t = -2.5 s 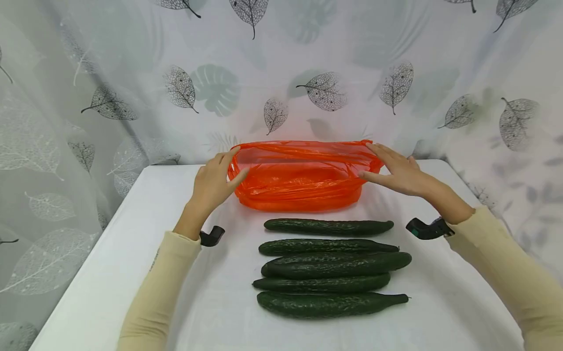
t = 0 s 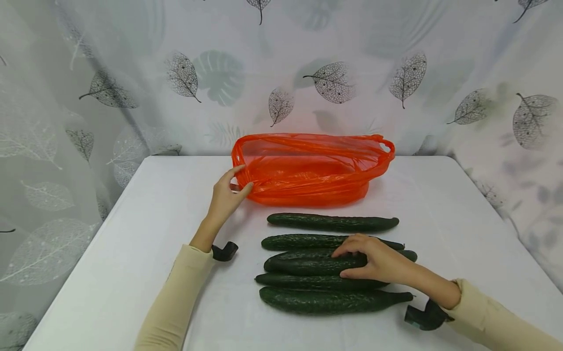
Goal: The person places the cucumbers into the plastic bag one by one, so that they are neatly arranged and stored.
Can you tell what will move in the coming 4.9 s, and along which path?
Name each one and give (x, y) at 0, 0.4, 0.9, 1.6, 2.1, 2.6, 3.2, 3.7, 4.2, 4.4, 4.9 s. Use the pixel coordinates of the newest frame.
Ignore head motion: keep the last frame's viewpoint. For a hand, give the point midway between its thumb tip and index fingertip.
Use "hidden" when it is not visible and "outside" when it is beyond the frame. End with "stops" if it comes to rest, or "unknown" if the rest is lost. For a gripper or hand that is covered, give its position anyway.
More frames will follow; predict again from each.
dark green cucumber: (340, 261) (339, 262) (338, 262) (335, 252) (327, 243) (328, 228) (323, 212) (319, 198) (312, 181) (311, 175) (310, 167)
right hand: (338, 267) (339, 268) (342, 266) (337, 255) (334, 244) (333, 229) (329, 213) (326, 199) (319, 182) (318, 176) (313, 167)

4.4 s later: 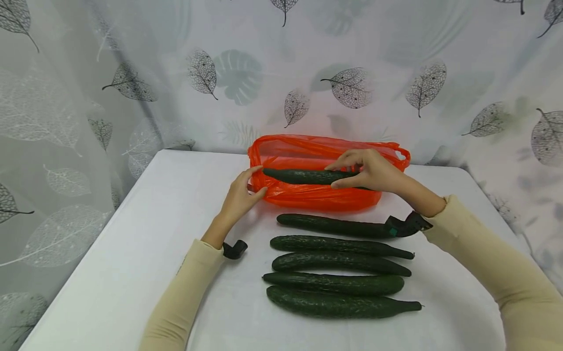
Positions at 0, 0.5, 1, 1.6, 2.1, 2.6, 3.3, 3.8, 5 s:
dark green cucumber: (326, 177) (325, 169) (323, 165) (317, 164) (316, 165) (319, 167) (318, 174) (316, 177) (316, 187)
right hand: (333, 179) (329, 169) (326, 164) (318, 163) (316, 165) (321, 167) (319, 173) (316, 177) (321, 185)

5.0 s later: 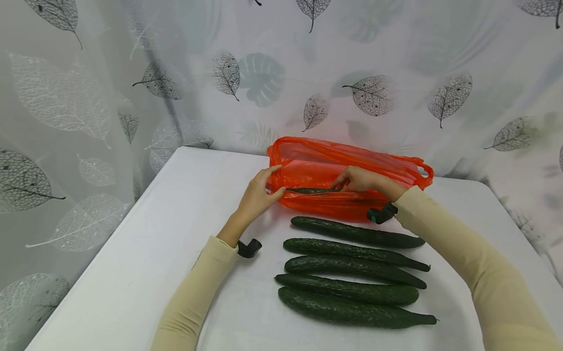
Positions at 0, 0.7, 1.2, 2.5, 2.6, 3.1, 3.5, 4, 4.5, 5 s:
dark green cucumber: (333, 192) (333, 201) (333, 202) (340, 205) stops
right hand: (337, 190) (340, 194) (339, 197) (347, 187) (347, 187) (348, 186) (349, 192) (351, 198) (350, 214) (350, 227)

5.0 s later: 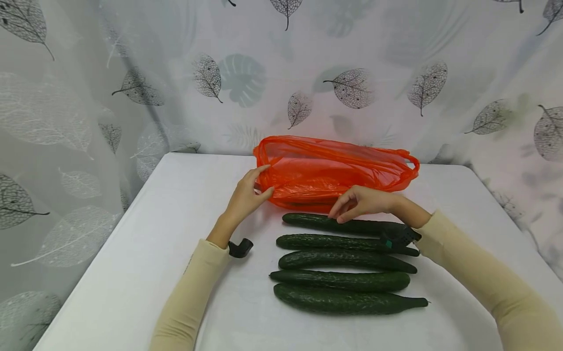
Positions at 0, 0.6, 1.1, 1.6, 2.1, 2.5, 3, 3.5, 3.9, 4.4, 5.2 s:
slender dark green cucumber: (347, 226) (347, 226) (347, 225) (347, 225) (347, 225) (347, 225) (347, 225) (347, 224) (347, 224) (348, 219) (349, 208)
right hand: (337, 219) (349, 221) (348, 223) (346, 224) (345, 225) (346, 225) (345, 226) (346, 224) (348, 224) (352, 220) (355, 209)

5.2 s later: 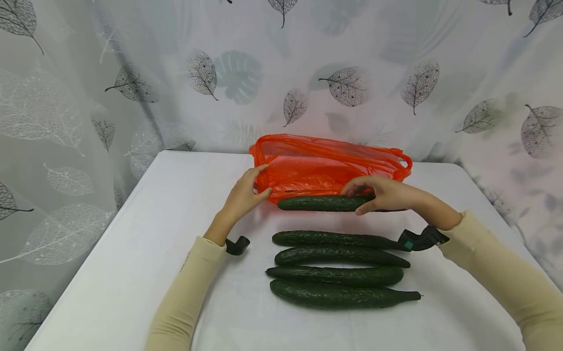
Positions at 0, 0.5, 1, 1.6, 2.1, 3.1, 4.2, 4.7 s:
slender dark green cucumber: (344, 204) (342, 194) (338, 185) (329, 177) (326, 174) (325, 176) (326, 183) (326, 184)
right hand: (351, 205) (350, 196) (345, 185) (335, 178) (331, 175) (330, 175) (328, 182) (328, 183)

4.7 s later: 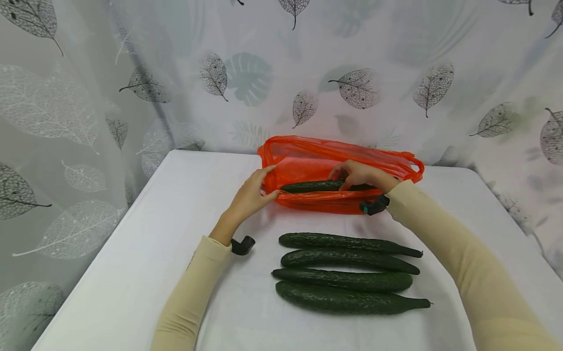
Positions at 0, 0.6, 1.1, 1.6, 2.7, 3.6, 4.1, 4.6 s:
right hand: (336, 185) (337, 184) (336, 184) (331, 185) (332, 182) (334, 182) (331, 195) (332, 213)

